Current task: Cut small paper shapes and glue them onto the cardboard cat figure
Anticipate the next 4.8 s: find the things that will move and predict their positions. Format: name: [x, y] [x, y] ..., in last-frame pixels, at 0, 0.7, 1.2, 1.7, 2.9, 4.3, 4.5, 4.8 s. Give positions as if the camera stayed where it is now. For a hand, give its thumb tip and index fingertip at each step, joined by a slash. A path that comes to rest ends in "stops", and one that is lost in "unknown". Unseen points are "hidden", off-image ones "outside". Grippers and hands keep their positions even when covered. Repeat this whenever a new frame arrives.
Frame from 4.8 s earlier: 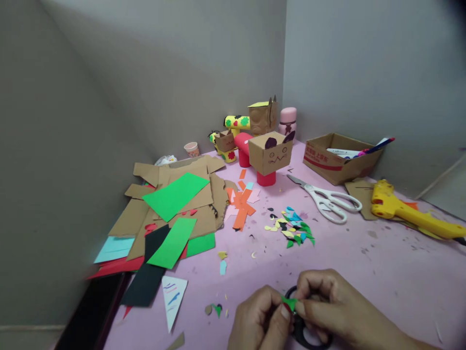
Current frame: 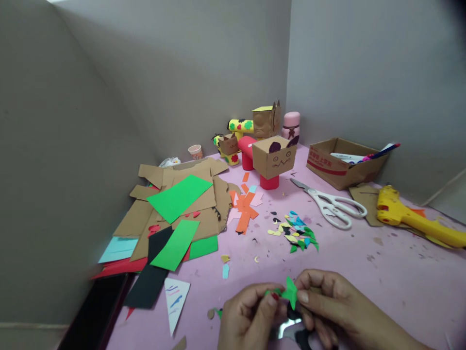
green paper star: [291, 293] [289, 292] [287, 280] stops
green paper star: hidden [263, 276] [289, 296] [294, 306] [295, 314] [286, 304] [291, 307] [289, 311]
right hand: [290, 291]/[294, 300] [287, 293]/[297, 304] [289, 296]/[293, 318] [287, 303]/[296, 317] [289, 311]/[285, 310] [285, 318]/[295, 316] [286, 304]/[296, 314] [289, 294]/[297, 308]

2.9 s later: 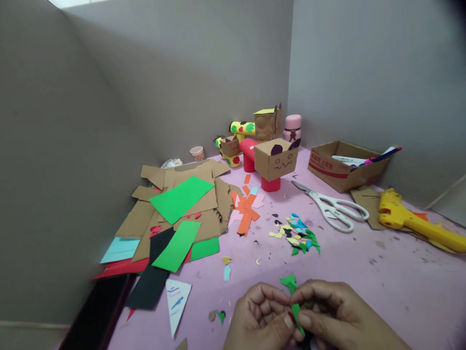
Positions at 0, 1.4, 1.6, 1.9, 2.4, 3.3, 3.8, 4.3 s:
green paper star: [289, 283] [289, 283] [289, 283] [289, 283] [289, 283] [289, 305] stops
green paper star: [297, 317] [288, 307] [293, 310] [291, 314] [284, 306] [254, 276] stops
left hand: [301, 316]/[289, 308] [293, 305]/[279, 296] [302, 320]/[290, 308] [292, 305]/[285, 319] [283, 296]/[275, 309] [293, 311]/[294, 321] unknown
right hand: [292, 313]/[287, 313] [287, 321]/[297, 319] [288, 307]/[298, 317] [291, 297]/[298, 311] [297, 285]/[303, 297] [292, 309]/[297, 320] [288, 308]/[296, 314] [290, 299]/[301, 313]

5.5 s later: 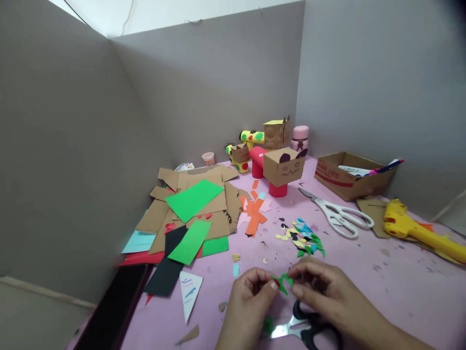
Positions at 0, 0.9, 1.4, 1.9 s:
green paper star: [280, 284] [289, 297] [292, 303] [262, 271]
left hand: [282, 280]/[275, 288] [288, 289]/[281, 306] [292, 296]/[288, 311] [255, 265]/[259, 274]
right hand: [290, 284]/[288, 284] [291, 299]/[293, 315] [291, 302]/[300, 317] [298, 281]/[292, 279]

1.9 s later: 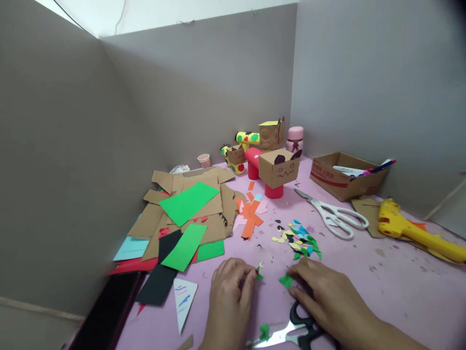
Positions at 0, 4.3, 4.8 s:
black-handled scissors: [291, 332] hidden [293, 312]
green paper star: [286, 281] [262, 279] [278, 291]

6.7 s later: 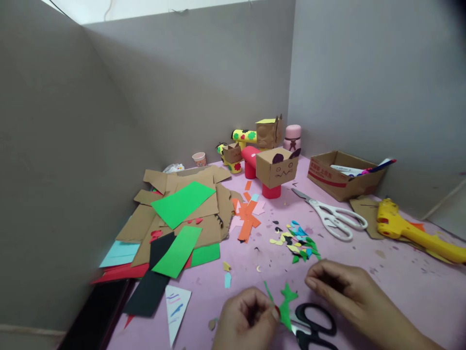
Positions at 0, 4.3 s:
right hand: [302, 282]/[309, 297] [309, 309]/[323, 327]

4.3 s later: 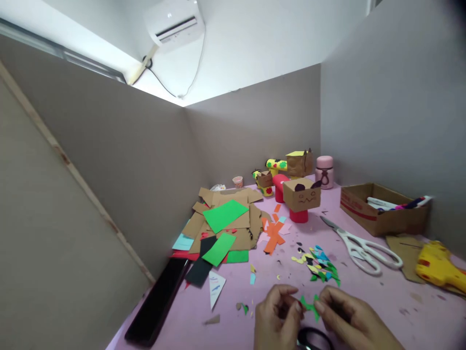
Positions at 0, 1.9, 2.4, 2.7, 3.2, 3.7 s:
green paper star: [316, 306] [316, 306] [316, 306] [316, 306] [304, 304] hidden
green paper star: [306, 305] hidden hidden [287, 249] stops

